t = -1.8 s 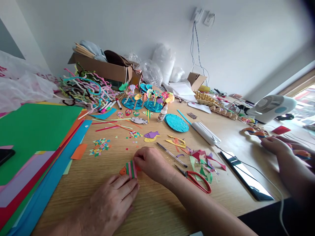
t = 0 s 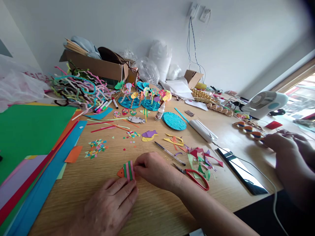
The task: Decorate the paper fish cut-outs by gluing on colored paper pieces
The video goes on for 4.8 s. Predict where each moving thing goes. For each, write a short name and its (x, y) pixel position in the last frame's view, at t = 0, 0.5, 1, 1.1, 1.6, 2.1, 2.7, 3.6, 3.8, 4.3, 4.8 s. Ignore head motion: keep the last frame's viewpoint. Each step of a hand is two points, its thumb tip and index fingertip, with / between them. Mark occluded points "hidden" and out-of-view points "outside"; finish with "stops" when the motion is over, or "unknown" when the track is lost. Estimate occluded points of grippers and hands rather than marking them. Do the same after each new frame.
short green paper strip: hidden hidden hidden hidden hidden hidden (163, 176) (162, 175) (161, 174) (161, 172) (160, 169)
left hand: (133, 202)/(140, 190) (134, 204)/(140, 191) (135, 203)/(140, 191) (135, 203)/(140, 191) (136, 201)/(141, 191) (134, 202)/(140, 192) (136, 213)/(140, 194) (141, 176)/(147, 178) (153, 172)/(157, 175) (155, 168)/(157, 173) (157, 166)/(157, 168)
right hand: (138, 168)/(135, 175) (137, 170)/(135, 177) (137, 159)/(134, 165) (136, 162)/(134, 168) (136, 163)/(135, 169) (135, 164)/(133, 170) (166, 172)/(163, 173) (171, 176)/(167, 178) (171, 179)/(167, 179) (172, 179)/(167, 179) (165, 174)/(165, 179)

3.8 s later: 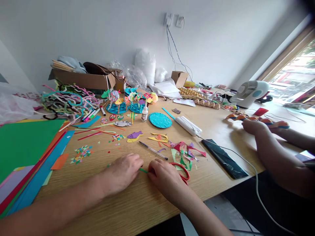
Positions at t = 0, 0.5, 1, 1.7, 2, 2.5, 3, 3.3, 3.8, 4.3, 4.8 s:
short green paper strip: (144, 170) (142, 168) (139, 165) (131, 167) (128, 167) (119, 170) stops
left hand: (135, 168)/(139, 172) (137, 165)/(140, 170) (135, 162)/(136, 164) (130, 161)/(124, 164) (127, 162)/(121, 165) (117, 162)/(116, 165) stops
right hand: (153, 173)/(150, 174) (153, 173)/(149, 174) (144, 168)/(143, 173) (141, 168)/(134, 168) (133, 170)/(130, 175) (122, 174)/(121, 177) (120, 174)/(119, 176) (120, 174)/(119, 178) stops

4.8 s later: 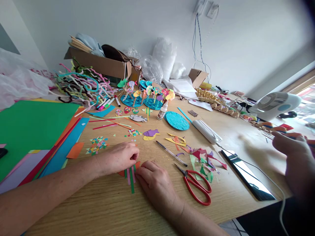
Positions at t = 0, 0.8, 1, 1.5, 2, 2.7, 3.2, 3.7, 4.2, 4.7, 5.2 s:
left hand: (131, 160)/(132, 163) (131, 160)/(133, 162) (131, 159)/(133, 162) (128, 150)/(132, 154) (123, 186)/(138, 182) (121, 187)/(136, 179) (118, 189)/(135, 182) (107, 208)/(132, 194) (113, 209)/(132, 196) (108, 209)/(131, 194) (118, 206)/(135, 194)
right hand: (136, 174)/(135, 179) (136, 176)/(135, 179) (136, 177)/(134, 179) (138, 180)/(135, 183) (145, 170)/(139, 174) (139, 162)/(132, 165) (140, 159)/(134, 164) (137, 166)/(133, 171) (130, 169)/(128, 177) (133, 162)/(129, 168) (134, 166)/(130, 173)

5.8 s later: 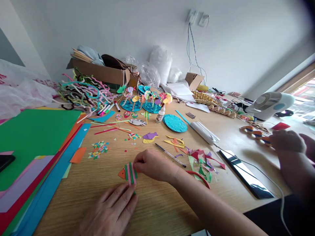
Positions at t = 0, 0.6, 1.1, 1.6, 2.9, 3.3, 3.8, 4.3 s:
orange paper fish with green and pink stripes: (129, 173) (129, 173) (129, 173) (129, 173) (129, 172) (128, 171) (138, 155) (157, 120)
short green paper strip: (135, 173) (135, 173) (135, 173) (135, 173) (134, 171) (132, 171) (144, 156) hidden
left hand: (130, 211)/(138, 197) (108, 185)/(129, 175) (117, 153)/(125, 152) (118, 156)/(127, 157) (120, 156)/(127, 157) (123, 157)/(128, 157) (128, 157)/(131, 154) (127, 166)/(134, 167)
right hand: (137, 166)/(134, 171) (145, 158)/(139, 161) (143, 164)/(139, 165) (143, 165)/(139, 166) (140, 166)/(134, 162) (140, 166)/(135, 161) (150, 151)/(148, 146) (161, 118)/(161, 118)

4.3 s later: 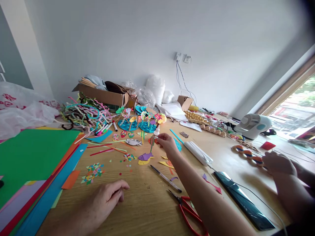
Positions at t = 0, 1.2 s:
orange paper fish with green and pink stripes: (152, 140) (153, 147)

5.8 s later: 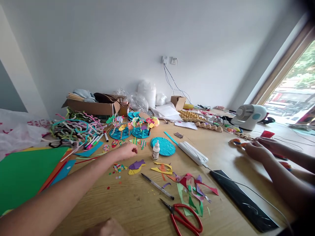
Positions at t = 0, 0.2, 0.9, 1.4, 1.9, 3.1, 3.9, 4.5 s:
purple paper fish: (137, 165) (139, 163) (138, 162) (128, 162) (105, 190) (106, 196) (107, 200) (107, 208)
left hand: (138, 154)/(138, 152) (138, 163)/(138, 159) (138, 162)/(138, 158) (128, 162)/(129, 159) (104, 187)/(109, 181) (106, 197)/(109, 194) (101, 197)/(107, 194) (99, 196)/(99, 201)
right hand: (251, 184)/(250, 170) (245, 185)/(242, 174) outside/(113, 235) outside (127, 175)/(127, 173) (119, 190)/(115, 193) (122, 194)/(119, 199) (122, 199)/(122, 204)

